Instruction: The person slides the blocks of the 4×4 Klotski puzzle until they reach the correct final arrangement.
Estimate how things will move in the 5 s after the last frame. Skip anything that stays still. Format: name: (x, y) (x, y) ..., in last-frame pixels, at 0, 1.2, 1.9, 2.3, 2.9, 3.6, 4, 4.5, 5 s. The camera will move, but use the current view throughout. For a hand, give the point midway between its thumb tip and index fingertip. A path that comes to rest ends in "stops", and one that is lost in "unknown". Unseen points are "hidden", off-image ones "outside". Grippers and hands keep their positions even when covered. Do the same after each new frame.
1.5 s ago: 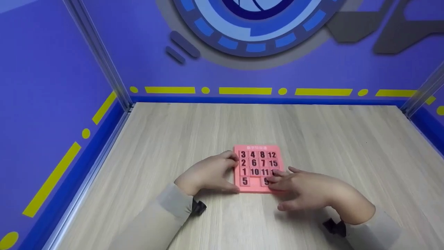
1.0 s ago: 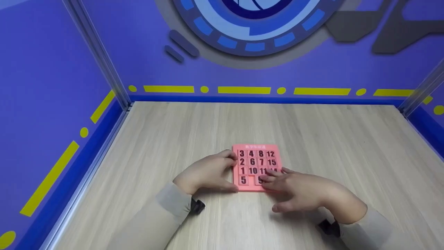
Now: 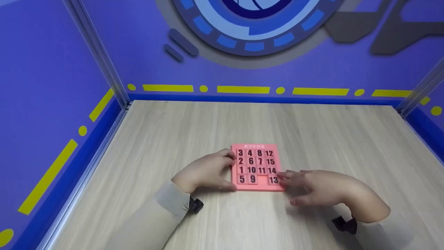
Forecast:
pink number 13 tile: (273, 181) (263, 180) stops
pink number 14 tile: (272, 171) (272, 170) (272, 172) (272, 172) (272, 174) (274, 181) stops
pink number 15 tile: (271, 162) (271, 162) (271, 162) (271, 162) (271, 162) (271, 162) (271, 165) (272, 171) (272, 171)
right hand: (284, 194) (276, 187) (277, 189) (278, 188) (279, 189) (277, 181) (276, 182) (277, 186) (275, 165)

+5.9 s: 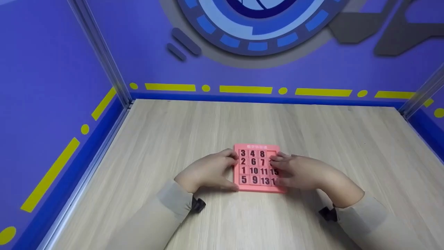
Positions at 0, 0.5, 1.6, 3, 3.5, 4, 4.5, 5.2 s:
pink number 8 tile: (262, 154) (263, 154) hidden hidden hidden hidden hidden (272, 154)
pink number 4 tile: (253, 153) (253, 153) (253, 153) (264, 154) hidden hidden hidden (262, 153)
pink number 3 tile: (243, 153) (243, 153) (243, 153) (243, 153) (244, 153) (252, 153) stops
right hand: (274, 174) (262, 166) (258, 165) (264, 166) (245, 166) (251, 166) (254, 168) (249, 173)

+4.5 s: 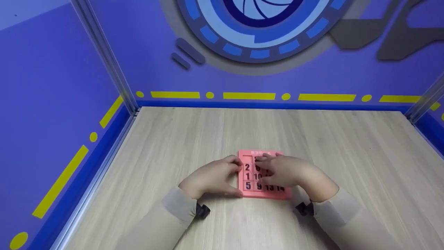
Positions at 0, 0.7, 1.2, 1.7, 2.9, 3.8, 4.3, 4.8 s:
pink number 5 tile: (248, 186) (248, 186) (248, 186) (248, 186) (248, 186) (249, 186) (248, 184) (248, 177)
right hand: (258, 174) (253, 179) (253, 175) (254, 188) (255, 183) (256, 204) (255, 206) (256, 199)

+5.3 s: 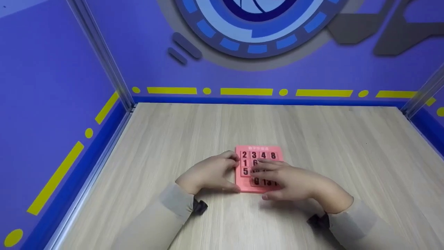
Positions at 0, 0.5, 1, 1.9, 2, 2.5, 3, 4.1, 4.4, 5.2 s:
pink number 9 tile: (257, 181) (256, 181) (250, 181) (246, 181) stops
pink number 13 tile: (267, 182) hidden hidden (266, 182) (266, 183) (264, 182) (256, 182) stops
pink number 14 tile: (277, 183) (277, 183) (277, 183) (277, 183) (277, 183) (277, 183) hidden (277, 183) (271, 183) (267, 183)
right hand: (258, 188) (264, 195) (259, 198) (273, 194) (276, 196) (274, 200) (269, 205) (287, 201) (283, 202) (282, 189)

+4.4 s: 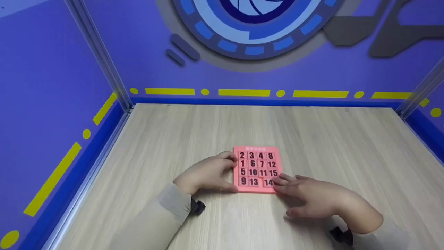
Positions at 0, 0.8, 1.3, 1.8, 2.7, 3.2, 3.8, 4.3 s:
pink number 15 tile: (273, 174) (273, 173) (274, 176) (275, 183) stops
right hand: (280, 202) (280, 189) (280, 192) (282, 198) (278, 184) (277, 181) (278, 186) (278, 187)

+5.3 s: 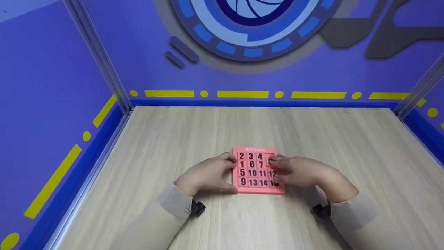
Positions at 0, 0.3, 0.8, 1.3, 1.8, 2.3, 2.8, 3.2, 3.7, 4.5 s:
pink number 4 tile: (260, 156) (260, 156) (260, 156) (261, 156) (270, 157) (270, 157) hidden hidden hidden hidden
pink number 3 tile: (250, 156) (250, 156) (250, 156) (250, 156) (250, 156) (250, 156) (251, 156) (257, 156) (261, 156) hidden
right hand: (273, 172) (272, 174) (270, 167) (259, 167) (266, 166) (266, 163) (251, 169) (255, 168) (258, 166) (243, 169)

